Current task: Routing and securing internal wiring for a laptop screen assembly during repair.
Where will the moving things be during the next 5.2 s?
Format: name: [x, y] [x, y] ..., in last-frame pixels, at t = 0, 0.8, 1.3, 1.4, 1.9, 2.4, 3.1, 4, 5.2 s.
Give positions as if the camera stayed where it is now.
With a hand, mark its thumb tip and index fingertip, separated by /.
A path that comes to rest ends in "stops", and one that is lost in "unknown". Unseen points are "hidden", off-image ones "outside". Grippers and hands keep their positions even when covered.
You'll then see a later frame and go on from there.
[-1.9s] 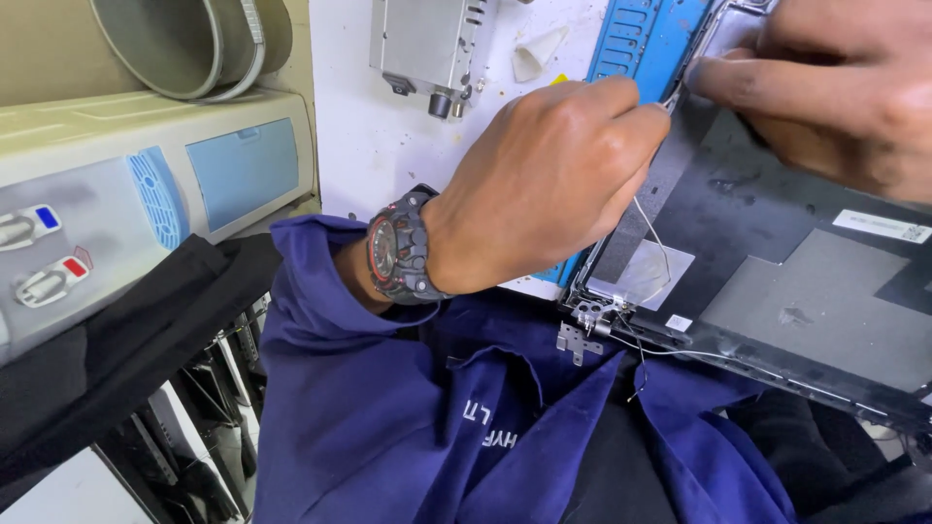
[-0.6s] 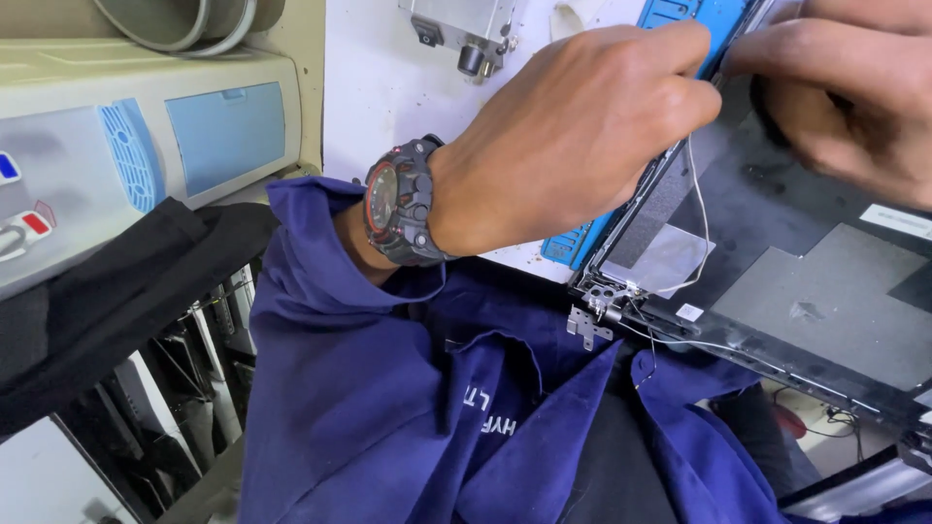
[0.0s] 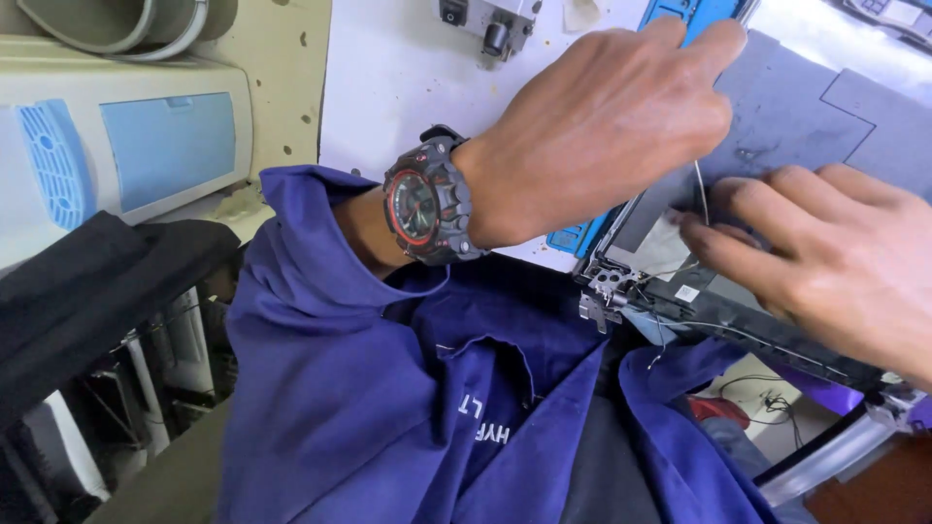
thin white display cable: [703, 211] [645, 194] hidden hidden hidden hidden [627, 270] [640, 253] [635, 255]
left hand: [663, 99]/[644, 145] [685, 68]/[680, 112] [679, 88]/[679, 132] [699, 86]/[675, 134] [695, 103]/[674, 148] [686, 99]/[676, 138] [655, 98]/[659, 152] [650, 185]/[679, 151] [662, 205]/[684, 144]
right hand: [733, 222]/[692, 211] [659, 230]/[625, 205] [668, 232]/[639, 201] [659, 231]/[644, 204] [630, 217]/[633, 216] [655, 252]/[638, 232] [650, 325]/[668, 295] [669, 313]/[672, 281] [660, 272]/[649, 259]

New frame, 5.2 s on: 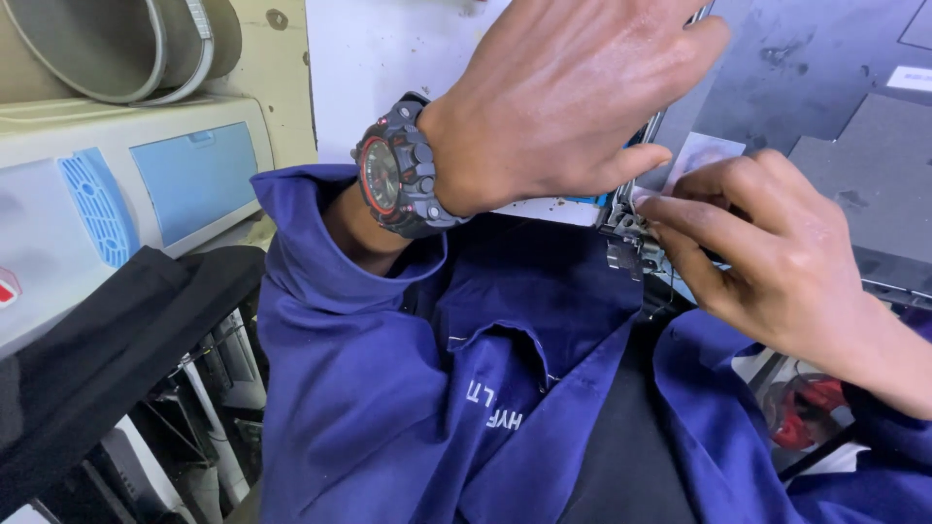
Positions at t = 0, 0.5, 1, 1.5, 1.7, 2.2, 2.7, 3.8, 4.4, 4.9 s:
thin white display cable: [629, 201] [633, 207] [634, 210] [631, 207] [642, 223] [638, 211] [641, 211] [693, 259] [710, 250] [682, 235]
left hand: [651, 144]/[657, 70] [643, 139]/[662, 63] [649, 150]/[660, 64] [651, 152]/[654, 69] [648, 143]/[641, 77] [643, 143]/[651, 77] [640, 149]/[646, 77] [652, 165]/[659, 70] [675, 95]/[665, 69] [653, 72]/[652, 87]
right hand: [661, 215]/[646, 203] [666, 202]/[670, 211] [661, 206]/[669, 208] [653, 237]/[660, 201] [661, 240]/[691, 217] [694, 213]/[662, 221] [710, 244]/[667, 225] [730, 275]/[727, 279] [755, 277]/[729, 271] [720, 268]/[716, 232]

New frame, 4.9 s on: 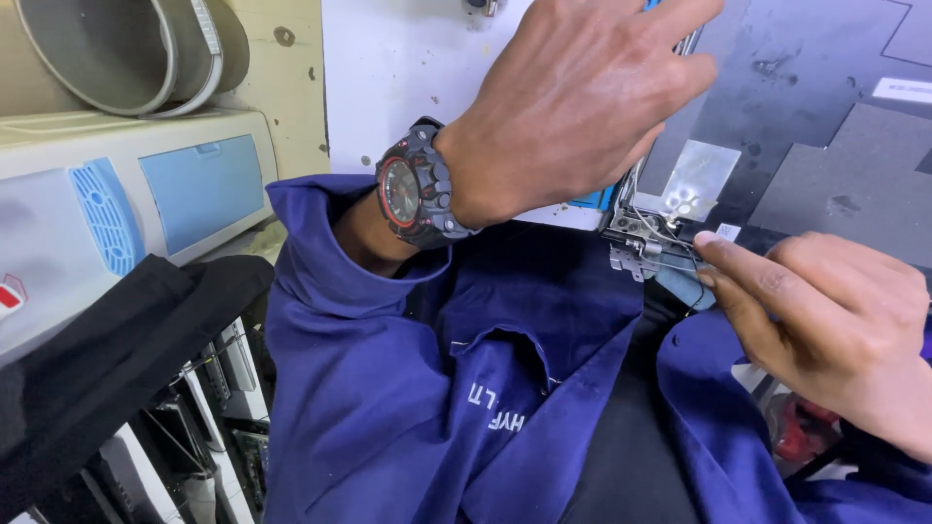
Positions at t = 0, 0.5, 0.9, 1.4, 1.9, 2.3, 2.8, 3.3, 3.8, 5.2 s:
thin white display cable: [673, 239] [646, 235] [651, 227] [648, 224] [647, 217] [643, 211] [641, 210] [639, 210] hidden hidden
left hand: [642, 86]/[641, 100] [634, 134]/[620, 138] [621, 174]/[624, 131] [622, 127]/[597, 175] [634, 181]/[601, 174] [626, 146]/[595, 176] [622, 144]/[585, 174] [621, 140]/[588, 179] [602, 107]/[593, 178] [631, 147]/[618, 190]
right hand: [710, 271]/[705, 237] [680, 246]/[678, 225] [683, 234]/[678, 219] [676, 223]/[673, 217] [676, 216]/[673, 214] [660, 217]/[669, 219] [662, 217]/[670, 218] [666, 212]/[668, 216] [665, 210]/[676, 224] [659, 213]/[707, 233]

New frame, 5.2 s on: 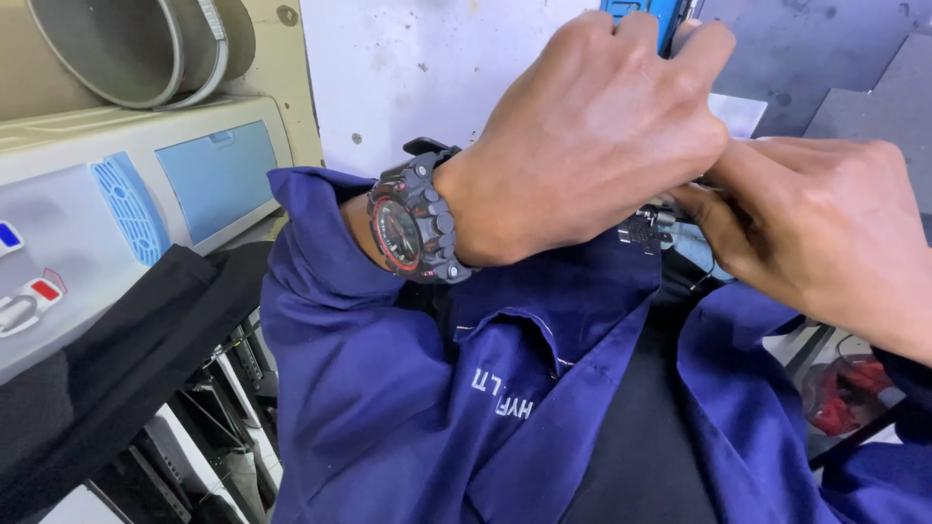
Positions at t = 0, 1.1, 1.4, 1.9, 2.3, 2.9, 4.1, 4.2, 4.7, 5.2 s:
thin white display cable: hidden [682, 183] [679, 182] [677, 183] [672, 189] hidden [701, 249] [706, 253] [746, 273] [794, 241]
left hand: [649, 107]/[635, 156] [640, 111]/[612, 161] [640, 109]/[621, 157] [639, 107]/[616, 157] [638, 101]/[632, 153] [664, 91]/[653, 137] [662, 285]/[696, 216] [680, 241]/[698, 207] [721, 200]/[678, 228] [714, 196]/[679, 227]
right hand: [684, 180]/[738, 200] [705, 170]/[731, 197] [699, 196]/[713, 198] [699, 203]/[696, 205] [687, 202]/[701, 203] [684, 239]/[688, 216] [714, 277]/[715, 269] [711, 283]/[720, 270] [758, 308]/[754, 278] [904, 272]/[921, 261]

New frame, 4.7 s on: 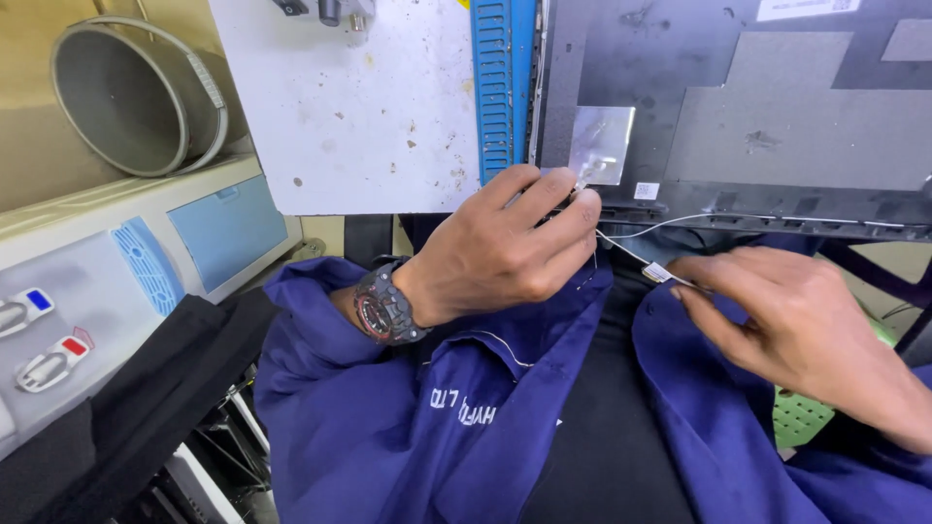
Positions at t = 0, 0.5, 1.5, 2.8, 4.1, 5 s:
thin white display cable: [648, 266] [691, 233] [639, 235] [641, 237] [651, 229] [651, 214]
left hand: [588, 207]/[568, 234] [588, 203]/[569, 233] [582, 203]/[593, 212] [574, 189]/[562, 217] [579, 185]/[576, 220] [620, 229]/[624, 212]
right hand: [683, 298]/[676, 271] [814, 251]/[830, 238] [664, 260]/[634, 241] [665, 253]/[623, 242] [665, 234]/[633, 221] [667, 221]/[671, 214]

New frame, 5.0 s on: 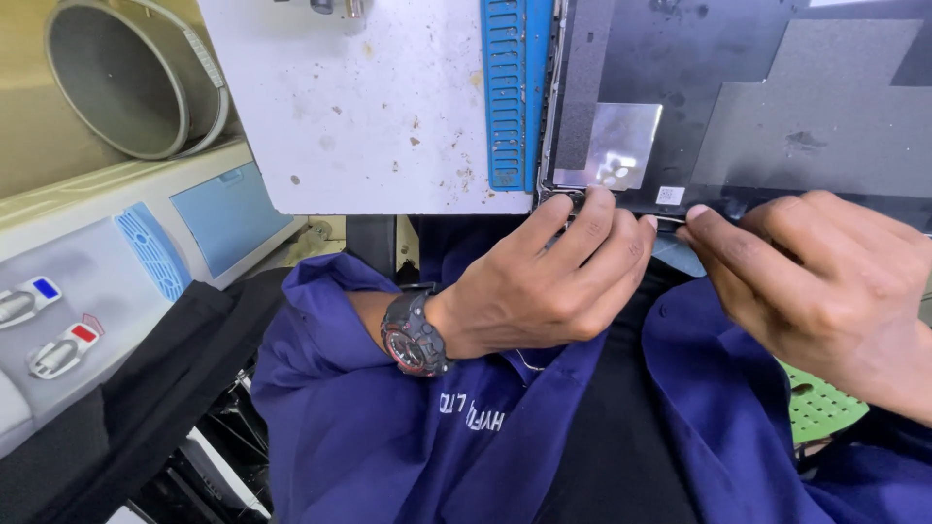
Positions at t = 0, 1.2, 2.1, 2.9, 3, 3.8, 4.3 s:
thin white display cable: [676, 220] [707, 214] [746, 234] [775, 232] [792, 230] [800, 229] [761, 225]
left hand: [642, 239]/[646, 219] [673, 235]/[676, 221] [699, 241]/[678, 233] [717, 243]/[714, 245] [721, 240]/[735, 234] [709, 238]/[734, 219] [684, 236]/[714, 224]
right hand: [692, 226]/[697, 218] [725, 212]/[747, 203] [768, 275]/[799, 292] outside/[894, 268] outside/[906, 273] outside [895, 267]/[887, 244]

